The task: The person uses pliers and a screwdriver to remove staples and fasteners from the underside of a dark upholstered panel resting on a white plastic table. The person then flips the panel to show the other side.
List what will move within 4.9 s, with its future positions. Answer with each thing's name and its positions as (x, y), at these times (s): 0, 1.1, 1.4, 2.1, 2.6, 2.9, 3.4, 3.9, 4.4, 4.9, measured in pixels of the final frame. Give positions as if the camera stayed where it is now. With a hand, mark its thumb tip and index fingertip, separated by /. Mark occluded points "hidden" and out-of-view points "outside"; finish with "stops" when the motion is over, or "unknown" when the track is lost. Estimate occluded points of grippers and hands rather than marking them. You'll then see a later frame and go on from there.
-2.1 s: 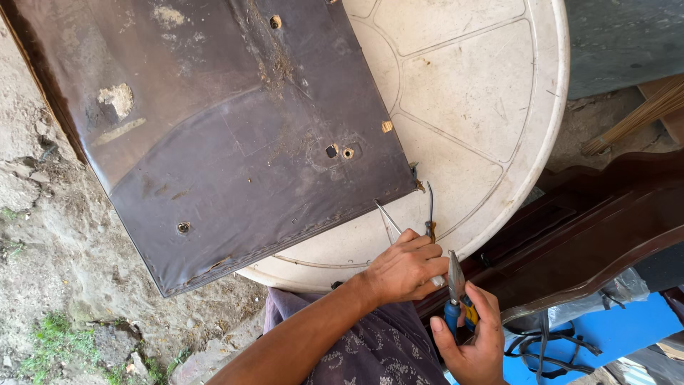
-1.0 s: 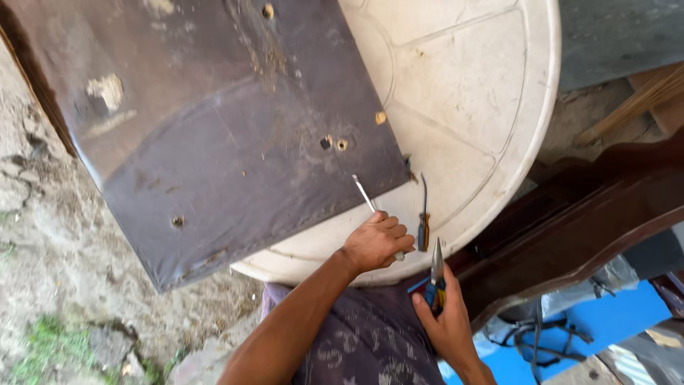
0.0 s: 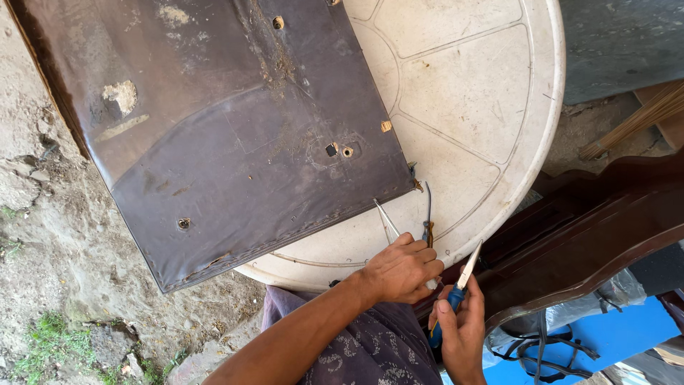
screwdriver with a whitish handle: (405, 244) (400, 251) (387, 235) (390, 246) (383, 240) (361, 254) (314, 264) (364, 262) (394, 244) (391, 239)
needle-nose pliers with blue and yellow handles: (456, 293) (443, 302) (451, 284) (456, 282) (454, 276) (417, 257) (392, 242) (401, 257) (447, 274) (443, 291)
left hand: (422, 285)/(426, 275) (420, 284)/(417, 276) (398, 270)/(399, 266) (400, 288)/(405, 276) (390, 270)/(387, 268) (376, 297)/(380, 282) (346, 294)/(348, 280) (387, 301)/(393, 287) (426, 282)/(415, 274) (427, 274)/(421, 268)
right hand: (443, 301)/(465, 271) (422, 300)/(452, 271) (433, 291)/(459, 265) (447, 286)/(460, 258) (454, 285)/(447, 254) (413, 280)/(403, 240) (388, 253)/(376, 235) (394, 272)/(390, 244) (442, 302)/(454, 251) (423, 322)/(459, 269)

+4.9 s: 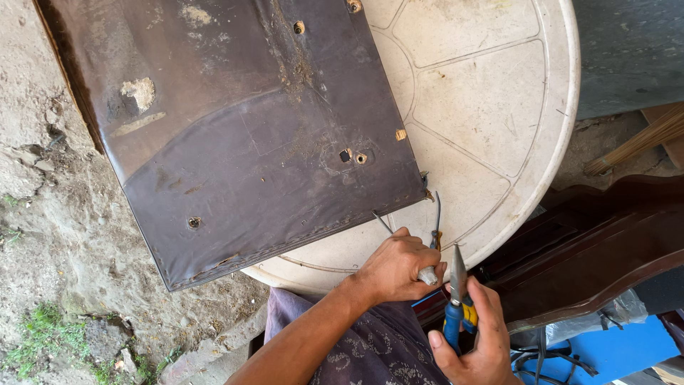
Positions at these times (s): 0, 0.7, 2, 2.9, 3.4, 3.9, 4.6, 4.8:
screwdriver with a whitish handle: (404, 247) (406, 246) (400, 265) (345, 265) stops
needle-nose pliers with blue and yellow handles: (457, 303) (466, 324) (434, 322) (400, 256) (394, 258) (399, 249) stops
left hand: (440, 284)/(434, 278) (439, 274)/(435, 272) (417, 297)/(421, 294) (362, 299)/(368, 290) (358, 300)/(366, 289) (366, 300)/(371, 294) stops
right hand: (436, 332)/(475, 281) (434, 333)/(500, 307) (412, 336)/(448, 295) (408, 275)/(390, 240) (400, 275)/(381, 245) (402, 258)/(386, 245) (400, 273)/(386, 250) (401, 266)/(387, 249)

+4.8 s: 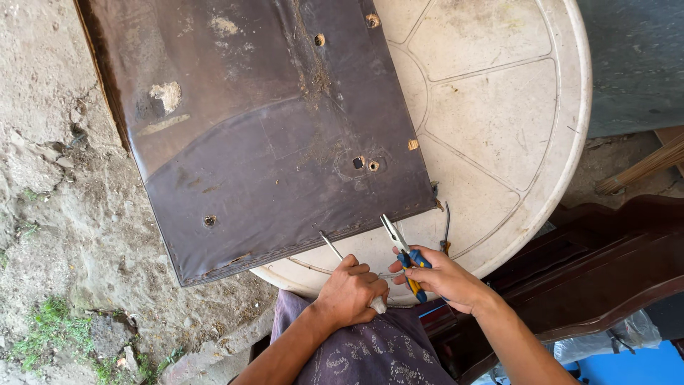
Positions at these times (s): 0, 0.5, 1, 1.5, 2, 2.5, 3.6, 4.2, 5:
screwdriver with a whitish handle: (353, 272) (351, 273) (364, 279) (397, 271) (399, 258) (402, 258) (402, 253) (400, 251) (396, 251)
needle-nose pliers with blue and yellow handles: (408, 257) (404, 259) (408, 262) (441, 282) (458, 285) (462, 293) (439, 303) (472, 341) (455, 296)
left hand: (371, 307)/(378, 299) (374, 304)/(378, 297) (381, 314)/(387, 306) (407, 312)/(417, 301) (425, 289)/(420, 288) (425, 291)/(425, 289) (430, 281)/(423, 277) (423, 289)/(425, 285) (410, 286)/(409, 278)
right hand: (408, 273)/(393, 256) (400, 261)/(392, 257) (396, 262)/(406, 241) (434, 296)/(433, 270) (438, 308)/(460, 257) (439, 325)/(474, 270) (417, 321)/(440, 280) (426, 329)/(452, 301) (439, 318)/(470, 280)

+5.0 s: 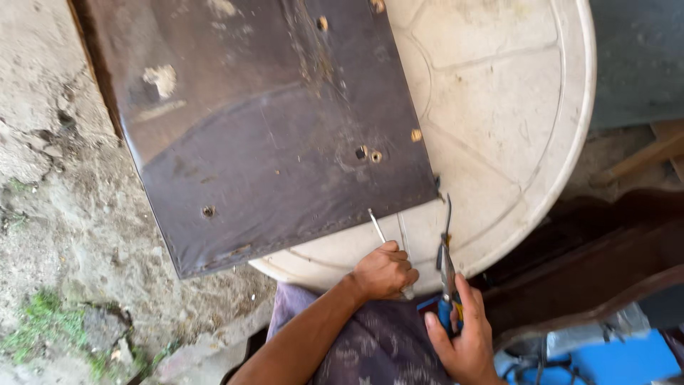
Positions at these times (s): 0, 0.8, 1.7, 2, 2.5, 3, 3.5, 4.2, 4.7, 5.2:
screwdriver with a whitish handle: (390, 253) (395, 267) (391, 269) (386, 269) (391, 267) (391, 268) (390, 265) (375, 266) (351, 271) (287, 269)
needle-nose pliers with blue and yellow handles: (449, 298) (439, 312) (447, 352) (446, 317) (455, 307) (435, 317) (443, 360) (426, 319) (418, 265) (395, 258)
left hand: (404, 288)/(403, 281) (408, 307)/(411, 298) (400, 309)/(410, 302) (392, 309)/(402, 292) (403, 307)/(404, 298) (401, 310)/(407, 299) (394, 308)/(404, 301) (385, 291)/(382, 287) (362, 310)/(368, 295) (326, 270)/(315, 283)
right hand: (434, 321)/(464, 282) (423, 331)/(452, 287) (421, 347)/(444, 325) (427, 328)/(454, 294) (442, 324)/(460, 279) (417, 347)/(444, 299) (416, 356)/(428, 341) (413, 338)/(436, 291) (419, 289)/(410, 248) (401, 275)/(382, 255)

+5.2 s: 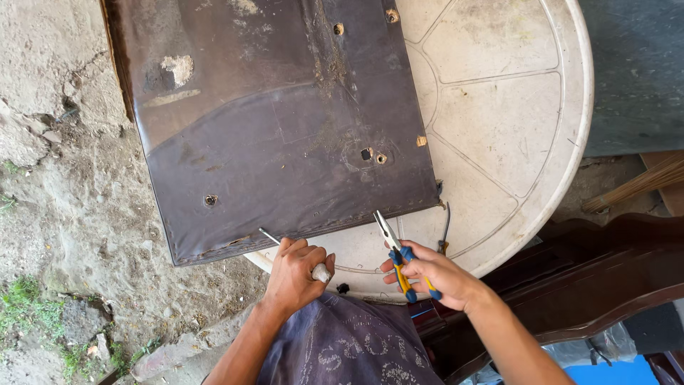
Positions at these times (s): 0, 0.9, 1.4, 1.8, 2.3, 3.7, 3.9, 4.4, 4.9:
screwdriver with a whitish handle: (295, 256) (304, 264) (309, 265) (311, 266) (313, 267) (373, 270) (370, 270) (363, 268) (308, 261)
needle-nose pliers with blue and yellow handles: (401, 255) (386, 252) (392, 250) (400, 240) (388, 260) (407, 270) (410, 271) (400, 261) (373, 259)
left hand: (333, 260)/(321, 271) (342, 272)/(332, 281) (345, 278)/(335, 283) (345, 281)/(339, 284) (347, 283)/(343, 283) (386, 309)/(390, 301) (380, 306)/(379, 298) (377, 306)/(364, 299) (331, 293)/(333, 279)
right hand: (406, 271)/(387, 251) (374, 259)/(375, 242) (382, 256)/(381, 239) (396, 246)/(400, 225) (381, 267)/(376, 249) (395, 279)/(392, 254) (398, 279)/(395, 256) (388, 274)/(384, 249) (370, 266)/(355, 261)

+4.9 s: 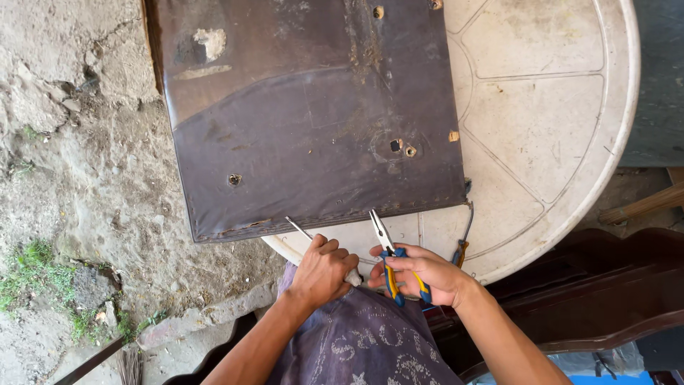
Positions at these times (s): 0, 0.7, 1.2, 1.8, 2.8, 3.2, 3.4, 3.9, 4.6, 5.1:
screwdriver with a whitish handle: (324, 251) (354, 264) (388, 264) (385, 260) (388, 251) (380, 266) (378, 259) (393, 235) (363, 157) (372, 168)
needle-nose pliers with blue and yellow handles: (391, 255) (395, 261) (436, 273) (426, 283) (451, 338) (426, 306) (443, 283) (447, 286) (428, 204) (405, 156)
left hand: (345, 286)/(348, 272) (367, 303)/(375, 285) (396, 303)/(408, 292) (398, 297)/(398, 289) (404, 283)/(406, 282) (391, 298)/(389, 291) (389, 294)/(389, 283) (425, 256)/(407, 252) (377, 143)/(382, 146) (394, 154)/(395, 162)
right hand: (389, 261)/(372, 255) (387, 263)/(389, 245) (424, 287)/(421, 256) (414, 306)/(432, 248) (421, 326)/(440, 302) (412, 304)/(432, 259) (430, 292)/(439, 255) (432, 303)/(443, 262) (416, 237)/(432, 177) (398, 195)/(405, 125)

